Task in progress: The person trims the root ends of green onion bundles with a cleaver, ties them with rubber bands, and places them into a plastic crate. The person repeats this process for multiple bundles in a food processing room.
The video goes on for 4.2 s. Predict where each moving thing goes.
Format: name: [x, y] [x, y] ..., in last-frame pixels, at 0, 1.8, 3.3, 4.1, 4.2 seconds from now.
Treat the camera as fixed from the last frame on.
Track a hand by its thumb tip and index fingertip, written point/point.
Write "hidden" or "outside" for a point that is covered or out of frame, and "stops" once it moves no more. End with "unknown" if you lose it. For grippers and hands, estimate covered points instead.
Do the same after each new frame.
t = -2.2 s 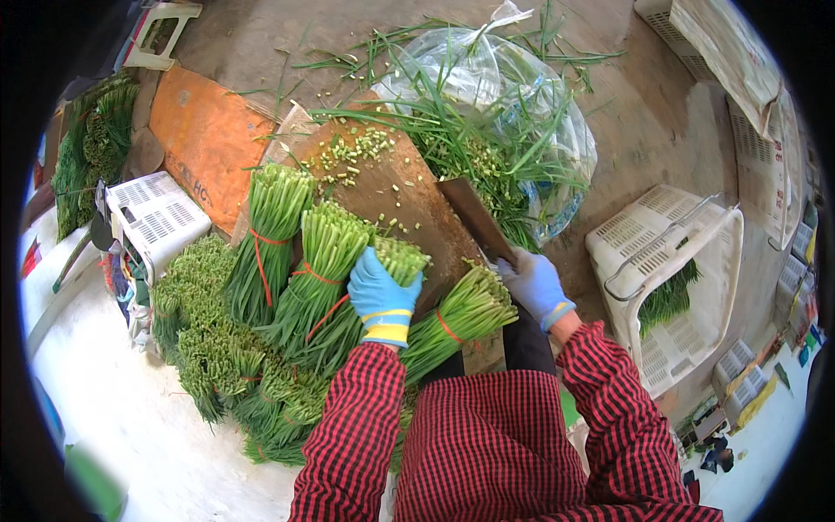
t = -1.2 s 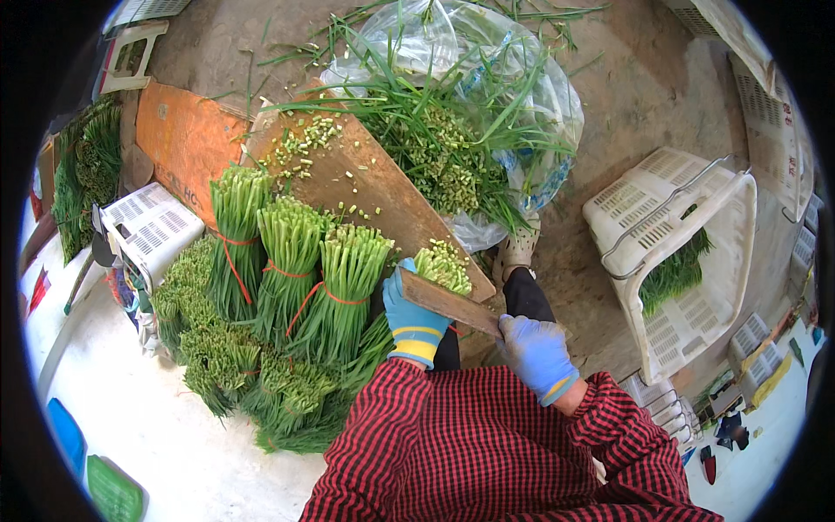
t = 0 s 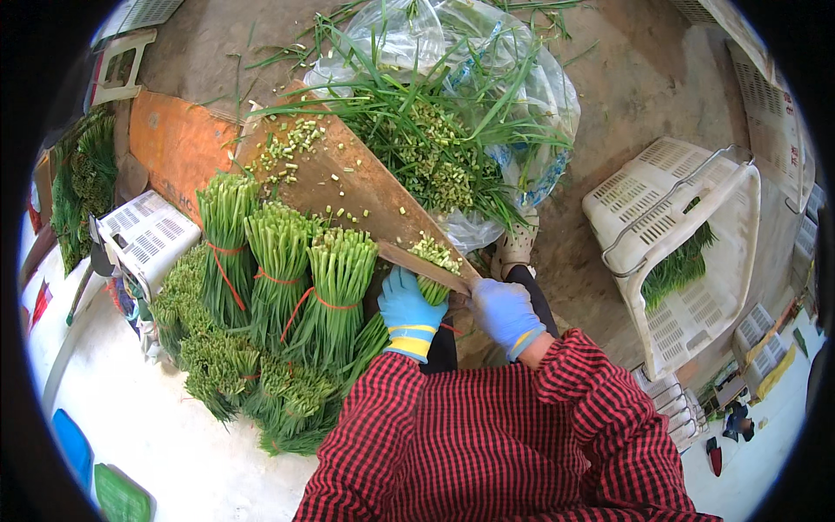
cleaver with wooden handle: [425, 269] [644, 333] [732, 252] [762, 222] [775, 232]
banded green onion bundle: [407, 300] [394, 327] stops
white plastic crate with wire handles: [675, 252] [701, 257] [723, 261] [714, 269] [713, 267]
left hand: [441, 300]/[407, 267] [559, 231]/[558, 239] [610, 247]/[608, 261] [607, 257]/[605, 273] [607, 256]/[605, 272]
right hand: [488, 305]/[490, 302] [632, 377]/[629, 372] [699, 319]/[721, 276] [738, 264]/[757, 222] [745, 264]/[766, 226]

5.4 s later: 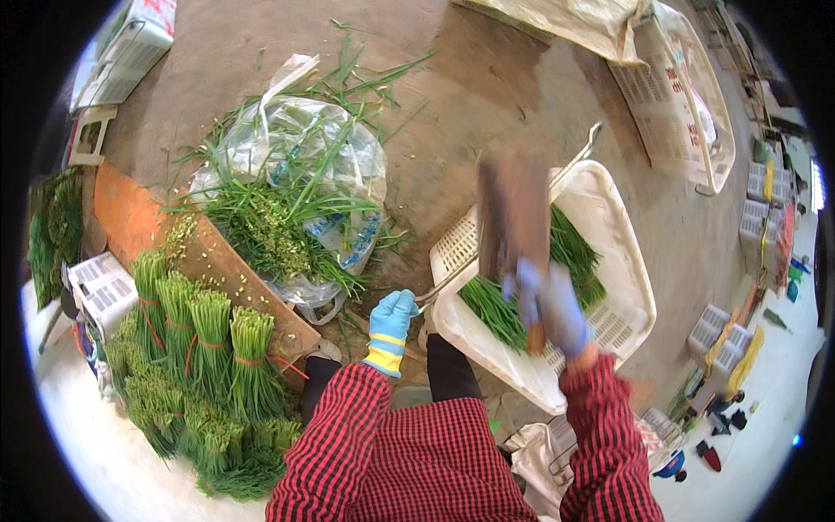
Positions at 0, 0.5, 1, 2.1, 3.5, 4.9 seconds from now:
cleaver with wooden handle: [514, 228] [496, 257] [278, 287] [203, 255] stops
banded green onion bundle: [253, 363] [253, 363] [251, 362] [299, 429] [336, 409] [301, 421]
white plastic crate with wire handles: [541, 284] [518, 288] stops
left hand: [408, 289]/[413, 305] [381, 270]/[383, 270] [282, 362]/[235, 350] [307, 480]/[310, 467] [279, 417]/[286, 408] [289, 444]/[293, 435]
right hand: [512, 291]/[509, 316] [505, 304]/[501, 314] [325, 332]/[314, 307] [305, 462]/[324, 458] [308, 397]/[316, 382] [232, 391]/[221, 384]

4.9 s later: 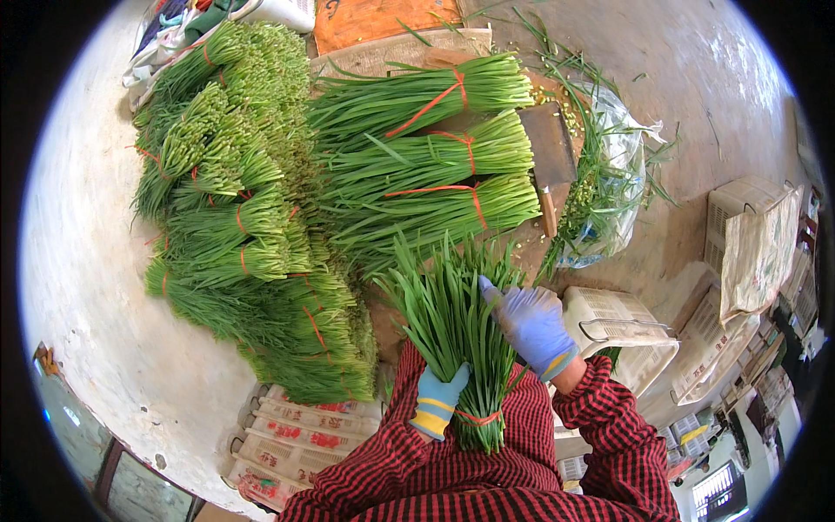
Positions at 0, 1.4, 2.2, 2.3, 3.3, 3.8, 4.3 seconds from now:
banded green onion bundle: [463, 342] [604, 264] [436, 239] stops
banded green onion bundle: [437, 215] [447, 270] [593, 377] [589, 380] [572, 366] [512, 347] [388, 327]
left hand: [466, 365]/[455, 353] [431, 277]/[413, 269] [523, 364]/[513, 343] [515, 366]/[507, 345] [489, 361]/[483, 342] [471, 371]/[464, 351] [359, 359]/[378, 346]
right hand: [506, 300]/[491, 278] [594, 365]/[642, 329] [558, 366]/[583, 348] [573, 362]/[579, 348] [552, 341]/[554, 328] [555, 306]/[554, 303] [464, 153]/[446, 122]

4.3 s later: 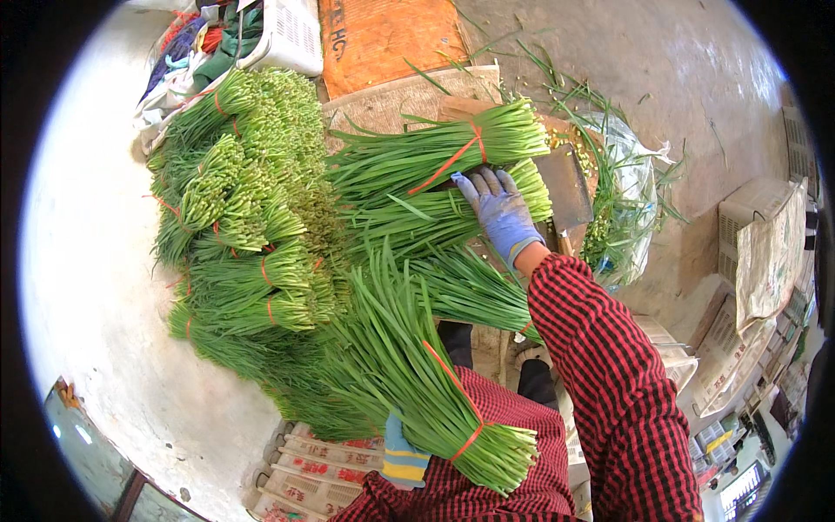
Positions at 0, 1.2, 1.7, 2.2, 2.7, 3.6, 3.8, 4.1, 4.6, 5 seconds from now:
banded green onion bundle: [424, 385] [590, 283] stops
banded green onion bundle: [444, 213] [573, 382] [570, 403] [594, 400] [505, 305] [475, 267] stops
banded green onion bundle: [437, 150] [437, 150] [437, 150] [437, 150] [437, 150] [444, 147] [502, 156] [564, 279] [562, 390] [531, 379]
left hand: [392, 406]/[408, 392] [563, 406]/[553, 385] [557, 414]/[545, 395] [550, 451]/[557, 423] [540, 420]/[520, 379] [493, 363]/[501, 359] [499, 348]/[509, 349] [529, 322]/[542, 304] [545, 403]/[540, 382] [536, 400]/[529, 382]
right hand: [483, 204]/[464, 174] [597, 396]/[615, 380] [597, 407]/[593, 394] [580, 384]/[571, 369] [532, 312]/[524, 291] [504, 185]/[510, 142] [546, 230]/[557, 196] [572, 418]/[607, 362] [609, 397]/[606, 377] [630, 398]/[646, 380]

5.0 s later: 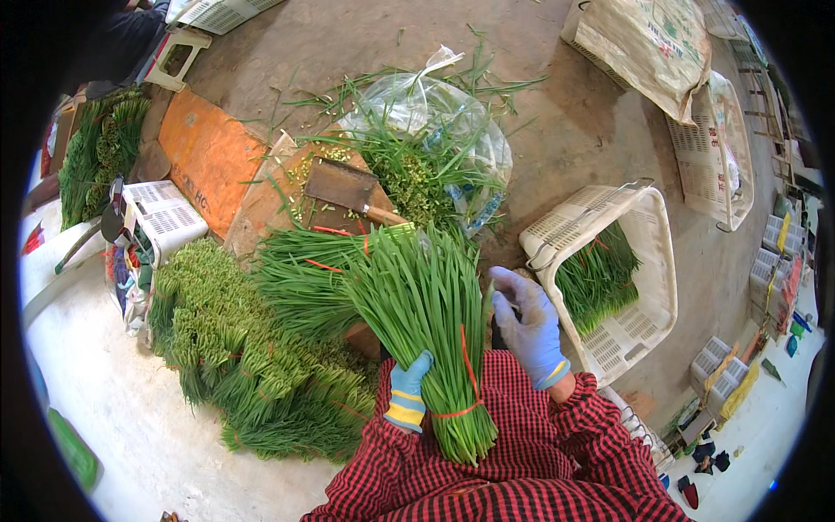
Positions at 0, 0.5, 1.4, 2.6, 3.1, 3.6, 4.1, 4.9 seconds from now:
banded green onion bundle: [433, 337] [410, 340] [383, 376] [381, 400] [382, 401] [389, 396] [328, 377] [289, 429]
left hand: [425, 353]/[423, 341] [408, 362]/[407, 347] [360, 401]/[361, 383] [359, 416]/[366, 406] [365, 414]/[371, 404] [377, 410]/[380, 412] [317, 414]/[332, 390] [299, 448]/[311, 405]
right hand: [486, 303]/[493, 275] [431, 343]/[431, 331] [453, 269]/[454, 255] [420, 354]/[427, 354] [390, 379]/[395, 365] [398, 383]/[403, 380] [455, 304]/[467, 299] [496, 402]/[507, 358]

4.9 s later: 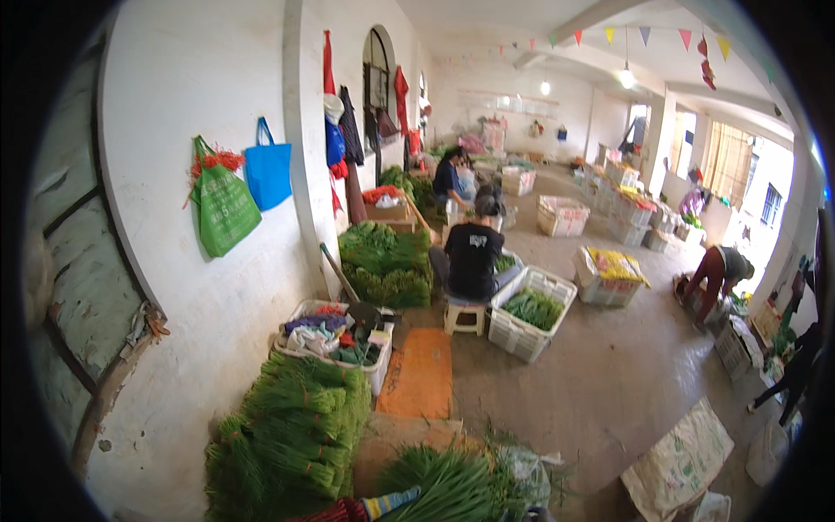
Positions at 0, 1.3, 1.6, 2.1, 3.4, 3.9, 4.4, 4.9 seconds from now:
banded green onion bundle: [444, 485] [425, 511] [431, 508] [449, 491] [452, 502] [452, 503] [453, 513] [452, 514]
left hand: [441, 491]/[442, 493] [413, 506]/[419, 506] [414, 506]/[415, 500] [428, 507]/[428, 497] [445, 510]/[427, 490] [444, 512]/[428, 492] [448, 521]/[436, 500] outside/[434, 501]
right hand: [523, 519]/[533, 511] outside outside outside outside outside stops

